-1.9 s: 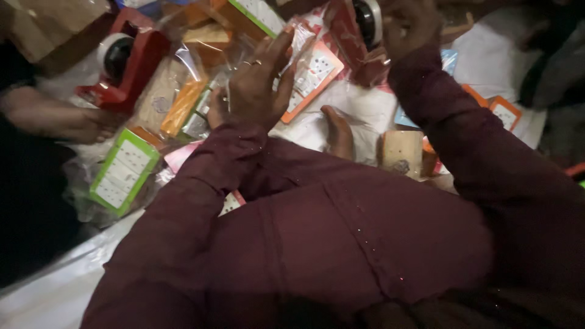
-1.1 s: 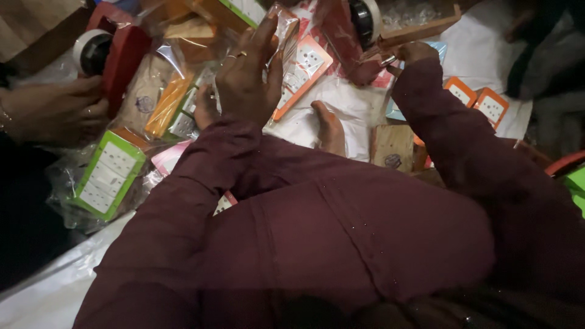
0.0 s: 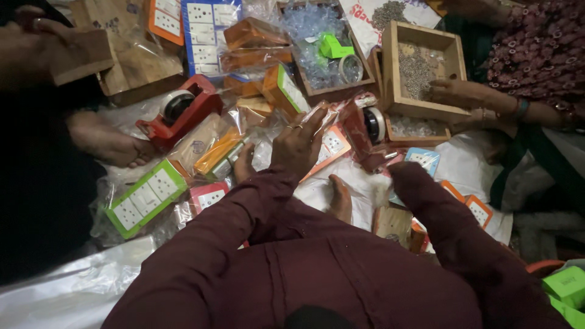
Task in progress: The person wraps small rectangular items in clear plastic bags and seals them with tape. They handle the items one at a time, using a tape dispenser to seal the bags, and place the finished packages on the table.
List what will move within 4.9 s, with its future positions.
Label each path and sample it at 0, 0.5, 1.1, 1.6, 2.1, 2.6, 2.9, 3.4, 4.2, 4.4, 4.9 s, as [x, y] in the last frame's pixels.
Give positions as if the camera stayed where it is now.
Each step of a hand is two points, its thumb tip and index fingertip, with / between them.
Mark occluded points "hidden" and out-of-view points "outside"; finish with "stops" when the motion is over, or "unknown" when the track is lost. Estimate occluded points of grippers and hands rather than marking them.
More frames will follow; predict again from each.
blue-faced wooden switch box in clear plastic: [320, 121] [316, 122] [319, 123] [313, 115] [310, 114] [344, 138] [316, 172] [319, 120] [320, 122] [323, 126] [329, 126]
left hand: [320, 134]/[322, 107] [323, 133]/[323, 104] [325, 135]/[324, 112] [320, 117]/[302, 76] [315, 119]/[293, 79] [341, 146]/[330, 108] [328, 146]/[280, 114] [334, 139]/[289, 84] [336, 144]/[301, 87] [335, 147]/[304, 92] [340, 146]/[318, 93]
right hand: [392, 175]/[391, 171] [349, 129]/[347, 130] [324, 121]/[340, 129] [324, 110]/[325, 126] [312, 133]/[317, 145] [325, 136]/[328, 119] [319, 159]/[322, 123] [322, 151]/[335, 108] [338, 135]/[339, 132] [381, 119]/[380, 117] [411, 160]/[403, 147]

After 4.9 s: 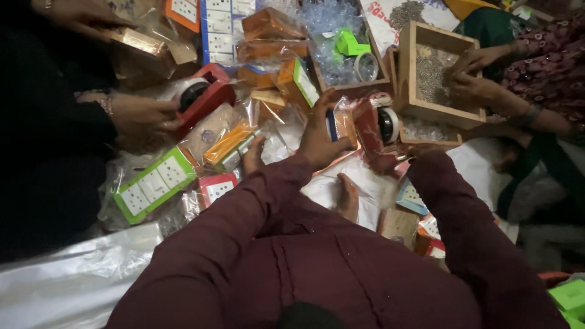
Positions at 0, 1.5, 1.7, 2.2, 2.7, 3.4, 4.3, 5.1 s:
blue-faced wooden switch box in clear plastic: [341, 124] [338, 121] [334, 120] [329, 116] [330, 113] [337, 122] [336, 149] [322, 150]
left hand: [350, 145]/[331, 90] [351, 143]/[323, 89] [348, 136]/[317, 84] [340, 128]/[314, 83] [342, 124]/[314, 89] [346, 133]/[324, 87] [340, 122]/[330, 105] [329, 121]/[332, 108]
right hand: [420, 164]/[413, 150] [406, 179]/[401, 171] [382, 190]/[377, 181] [337, 151]/[336, 144] [342, 140]/[343, 132] [351, 113]/[356, 106] [347, 123]/[346, 122] [333, 135]/[329, 124]

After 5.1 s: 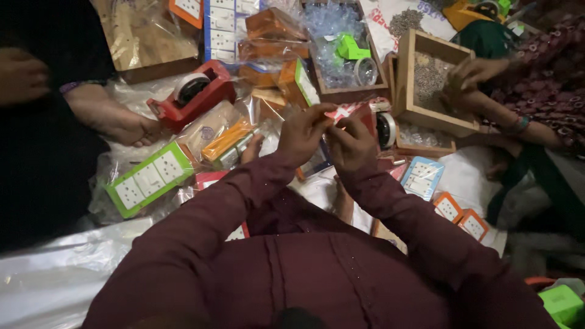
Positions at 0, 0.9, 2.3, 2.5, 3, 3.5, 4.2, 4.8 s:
blue-faced wooden switch box in clear plastic: [320, 151] [329, 147] [334, 143] [333, 138] [316, 145] [318, 144] [351, 137] [359, 144]
left hand: [328, 123]/[331, 110] [337, 164]/[344, 123] [338, 164]/[346, 126] [334, 161]/[355, 141] [337, 181]/[352, 180] [342, 178]/[362, 176] [382, 167]/[393, 161] [358, 166]/[380, 147]
right hand: [332, 136]/[328, 126] [417, 165]/[416, 156] [388, 200]/[384, 192] [389, 164]/[387, 156] [346, 154]/[350, 162] [352, 152]/[351, 162] [383, 150]/[376, 142] [374, 155]/[363, 150]

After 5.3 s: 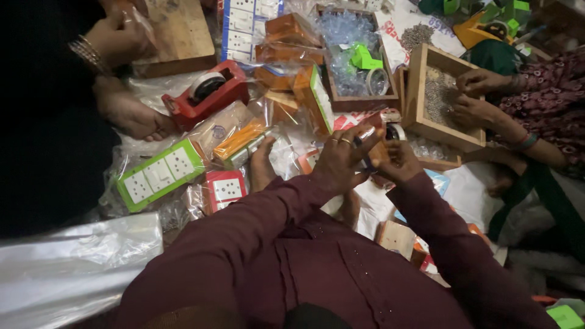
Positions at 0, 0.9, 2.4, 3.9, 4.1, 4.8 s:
blue-faced wooden switch box in clear plastic: [367, 149] [341, 154] [340, 138] [337, 138] [337, 139] [345, 153]
left hand: [370, 172]/[380, 132] [339, 174]/[351, 133] [338, 162]/[335, 127] [328, 161]/[327, 121] [330, 156]/[333, 116] [338, 168]/[344, 128]
right hand: [376, 163]/[381, 150] [388, 158]/[392, 148] [394, 202]/[390, 196] [338, 157]/[339, 158] [328, 155]/[329, 153] [406, 168]/[409, 166]

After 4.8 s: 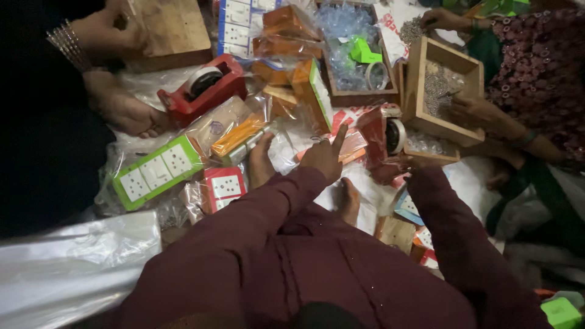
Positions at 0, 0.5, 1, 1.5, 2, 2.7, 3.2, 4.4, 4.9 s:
blue-faced wooden switch box in clear plastic: [344, 148] [345, 147] [344, 148] [345, 149] [343, 150] [335, 138] [343, 144] [355, 159] [355, 150]
left hand: [337, 164]/[342, 124] [341, 164]/[344, 122] [337, 164]/[336, 120] [333, 163]/[339, 122] [334, 163]/[336, 120] [331, 152]/[329, 102] [336, 158]/[337, 111] [329, 177]/[332, 134] [329, 174]/[329, 131]
right hand: [405, 163]/[407, 161] [405, 189]/[399, 183] [379, 167]/[373, 165] [361, 133]/[360, 148] [352, 141]/[363, 154] [343, 143]/[345, 148] [409, 144]/[412, 151] [398, 183]/[404, 175] [393, 198]/[401, 196]

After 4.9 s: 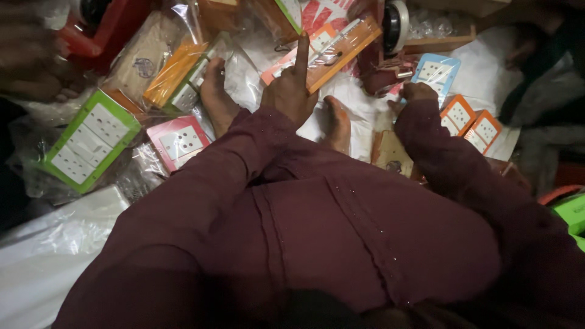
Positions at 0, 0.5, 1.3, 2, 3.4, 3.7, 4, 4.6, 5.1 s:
blue-faced wooden switch box in clear plastic: [338, 55] [339, 53] [333, 33] [337, 66] [477, 151] [482, 153] [486, 155] stops
left hand: [311, 93]/[299, 35] [317, 93]/[310, 36] [311, 75]/[288, 24] [308, 86]/[289, 31] [319, 287]/[325, 229] [331, 276]/[327, 217] [324, 265]/[318, 206] [347, 275]/[350, 229] [343, 256]/[331, 233]
right hand: [392, 104]/[401, 99] [373, 84]/[371, 87] [303, 62]/[309, 75] [341, 86]/[343, 61] [464, 147]/[464, 118] [411, 128]/[403, 89] [294, 100]/[272, 65] [253, 93]/[244, 76] [166, 118]/[162, 103]

